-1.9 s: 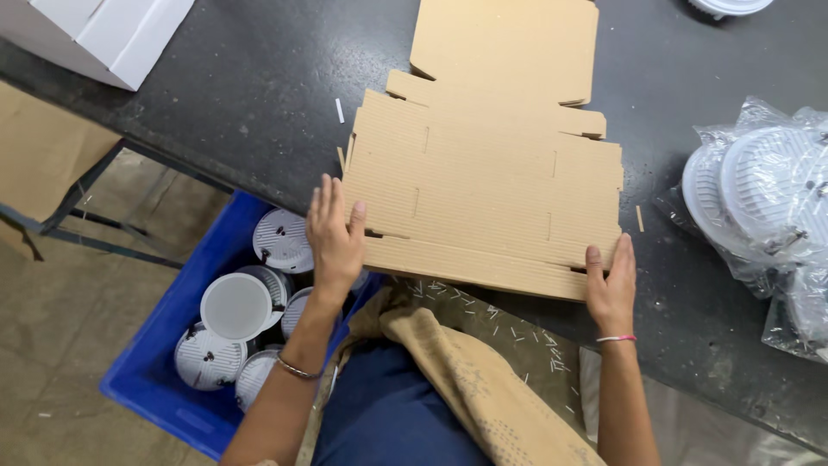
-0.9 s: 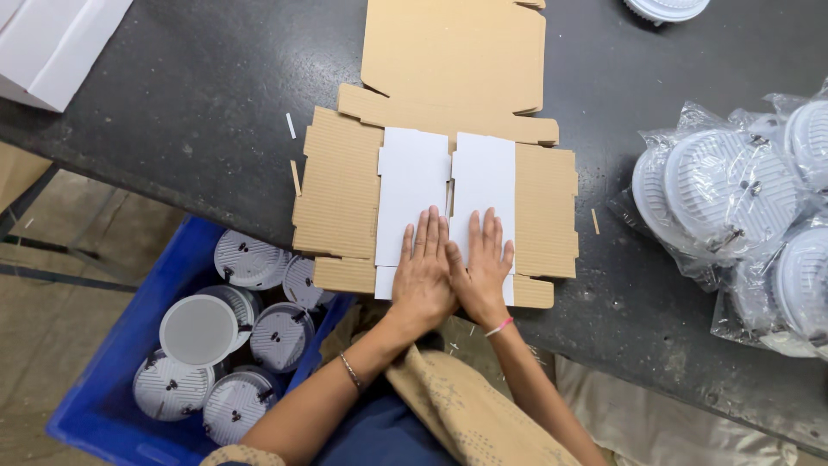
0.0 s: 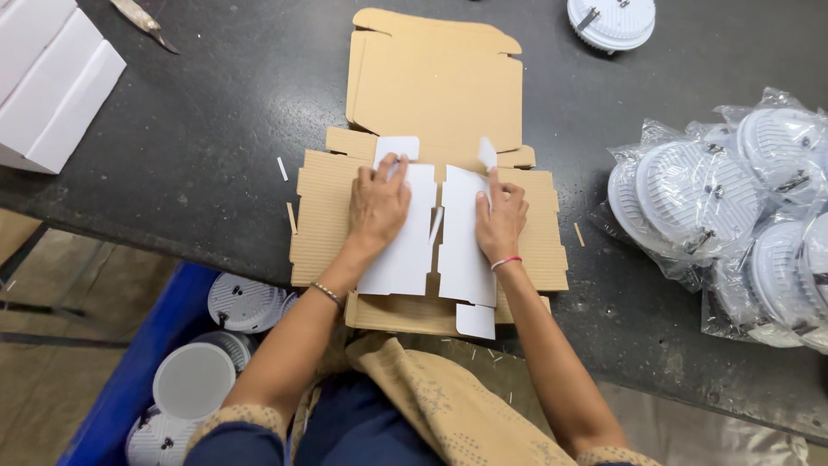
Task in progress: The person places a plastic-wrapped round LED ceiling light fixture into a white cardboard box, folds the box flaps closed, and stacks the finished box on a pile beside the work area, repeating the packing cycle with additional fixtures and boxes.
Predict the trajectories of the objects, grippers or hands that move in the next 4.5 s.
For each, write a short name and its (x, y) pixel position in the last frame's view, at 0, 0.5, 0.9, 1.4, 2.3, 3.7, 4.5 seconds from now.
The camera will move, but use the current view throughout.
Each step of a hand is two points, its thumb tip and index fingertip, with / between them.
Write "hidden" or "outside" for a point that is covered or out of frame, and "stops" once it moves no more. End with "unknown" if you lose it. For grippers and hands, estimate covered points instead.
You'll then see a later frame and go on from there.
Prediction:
left hand: (411, 185)/(404, 158) (377, 126)/(388, 149) (270, 273)/(285, 275) (401, 323)/(397, 301) (347, 105)/(375, 116) (385, 187)/(364, 160) (381, 189)/(362, 164)
right hand: (479, 195)/(493, 168) (522, 151)/(506, 182) (604, 283)/(576, 288) (460, 359)/(460, 341) (455, 291)/(448, 280) (414, 312)/(420, 293) (380, 299)/(411, 252)

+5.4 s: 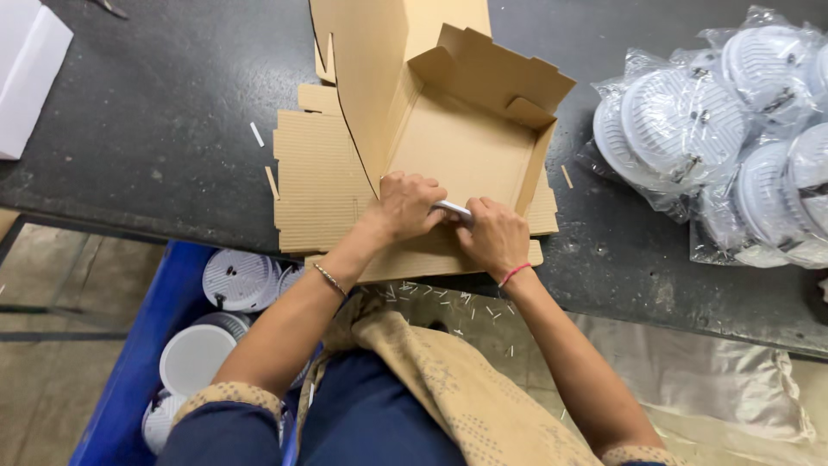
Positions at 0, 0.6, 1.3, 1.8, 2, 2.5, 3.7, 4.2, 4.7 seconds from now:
white and brown folding cardboard box: (459, 142) (448, 156) (432, 165) (422, 152) (422, 158) (439, 170) (439, 188) (423, 176) (423, 176)
plastic-wrapped round white LED light: (682, 126) (682, 126) (682, 126) (682, 126) (682, 126) (682, 126) (706, 141) (441, 182) (404, 197)
left hand: (443, 213)/(433, 207) (381, 198)/(359, 167) (472, 286)/(435, 255) (447, 239)/(439, 239) (449, 229)/(440, 211) (481, 253)/(462, 249) (424, 269)/(433, 261) (344, 185)/(340, 174) (328, 33)/outside
right hand: (460, 225)/(473, 218) (583, 173)/(543, 135) (531, 206)/(515, 190) (517, 190)/(496, 195) (508, 194)/(492, 190) (498, 237)/(494, 217) (714, 200)/(727, 160) (451, 237)/(438, 208) (546, 94)/(582, 70)

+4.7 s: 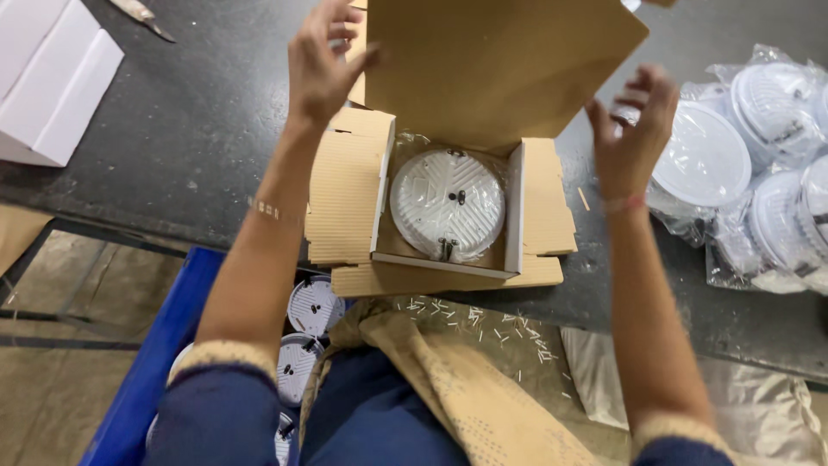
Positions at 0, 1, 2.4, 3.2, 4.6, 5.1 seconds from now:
white and brown folding cardboard box: (450, 188) (454, 193) (485, 94) (499, 74) (517, 111) (515, 166)
left hand: (388, 48)/(358, 1) (381, 256)/(391, 197) outside outside (436, 96)/(437, 60) (395, 163)/(419, 170)
right hand: (590, 109)/(629, 87) (517, 279)/(522, 218) (598, 55)/(608, 31) (614, 48)/(629, 6) (544, 312)/(532, 296) (614, 155)/(553, 163)

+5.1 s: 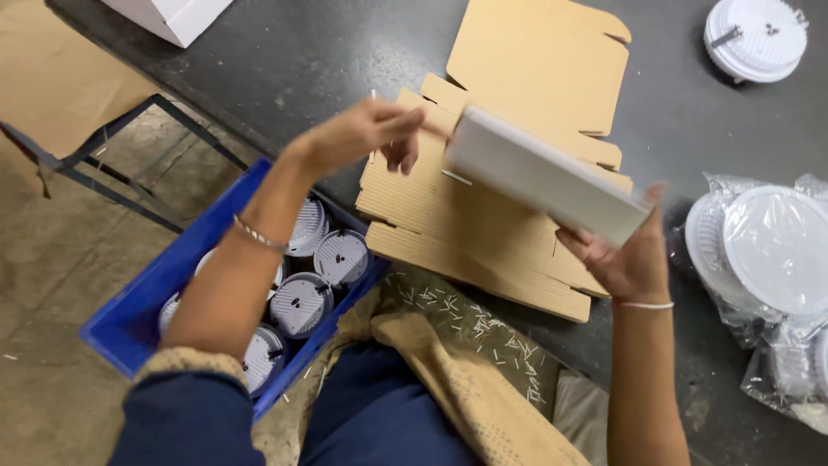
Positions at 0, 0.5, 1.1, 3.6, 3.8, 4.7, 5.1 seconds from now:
white and brown folding cardboard box: (546, 175) (567, 233) (621, 322) hidden outside hidden hidden
white and brown folding cardboard box: (492, 194) (492, 194) (492, 194) (492, 194) (492, 194) (472, 166) (473, 172)
left hand: (420, 120)/(444, 139) (495, 176)/(501, 184) (530, 214)/(526, 220) unknown
right hand: (650, 195)/(586, 184) (640, 303)/(614, 288) (683, 406)/(664, 370) (379, 125)/(385, 109) (375, 121)/(382, 103) (564, 265)/(596, 264) (560, 268)/(595, 269)

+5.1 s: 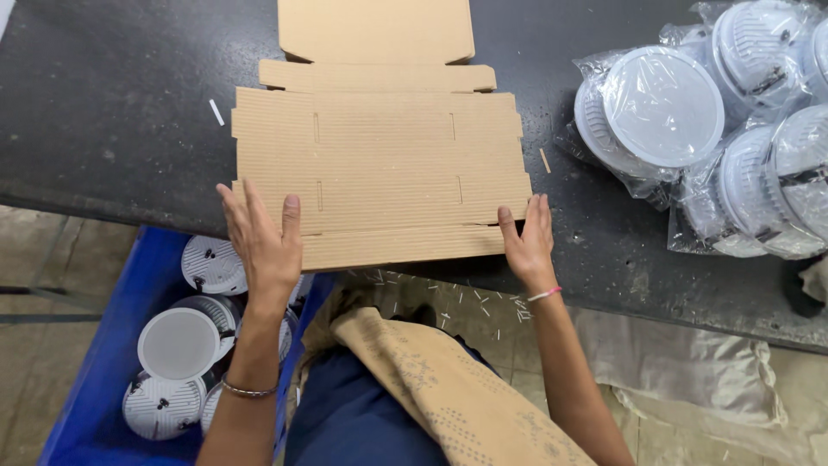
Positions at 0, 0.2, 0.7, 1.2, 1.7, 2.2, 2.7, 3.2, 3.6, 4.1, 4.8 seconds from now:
white and brown folding cardboard box: (386, 149) (386, 149) (404, 136) (408, 135) (407, 144) (401, 144) (398, 145) (401, 145) (401, 143) (405, 123) (402, 138)
left hand: (295, 200)/(245, 181) (305, 205)/(241, 178) (273, 223)/(248, 201) (397, 207)/(371, 166) (327, 83)/(315, 92) (347, 99)/(342, 73) (298, 26)/(320, 60) (347, 269)/(333, 242) (355, 231)/(350, 200) (260, 47)/(283, 42) (282, 45)/(321, 66)
right hand: (502, 211)/(536, 196) (512, 206)/(539, 193) (543, 184)/(535, 173) (433, 186)/(455, 148) (469, 87)/(453, 89) (430, 109)/(442, 82) (474, 38)/(458, 77) (461, 246)/(458, 239) (416, 266)/(410, 238) (427, 217)/(415, 208) (416, 214)/(405, 208)

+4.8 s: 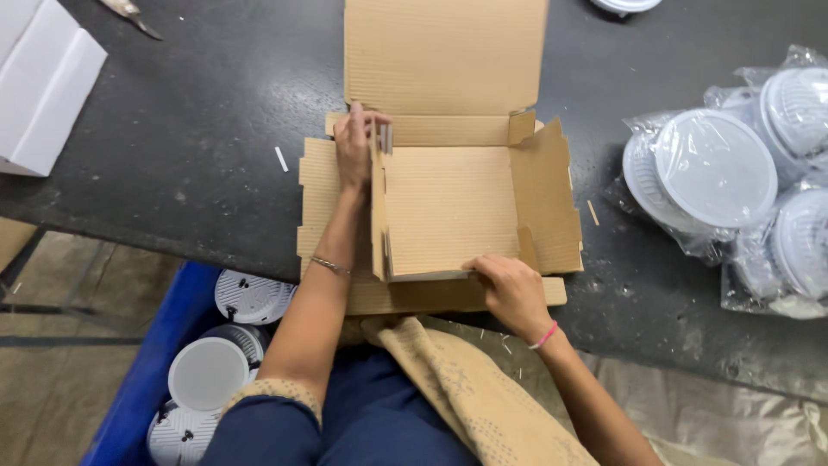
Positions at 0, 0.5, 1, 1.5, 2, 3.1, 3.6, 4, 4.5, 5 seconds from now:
white and brown folding cardboard box: (453, 188) (466, 198) (477, 202) (471, 201) (481, 178) (463, 200) (469, 183) (464, 177) (469, 174) (464, 167)
left hand: (355, 105)/(387, 123) (398, 152)/(369, 114) (414, 163)/(385, 145) (399, 166)/(379, 146) (415, 215)/(389, 206) (406, 208)/(405, 173) (422, 224)/(428, 212) (488, 284)/(466, 258) (475, 268)/(463, 265) (465, 232)/(465, 218)
right hand: (480, 276)/(469, 269) (462, 289)/(427, 261) (457, 295)/(452, 278) (448, 310)/(456, 286) (473, 262)/(466, 237) (556, 237)/(532, 208) (563, 262)/(546, 230) (556, 244)/(525, 220) (574, 232)/(528, 226) (522, 217)/(502, 193)

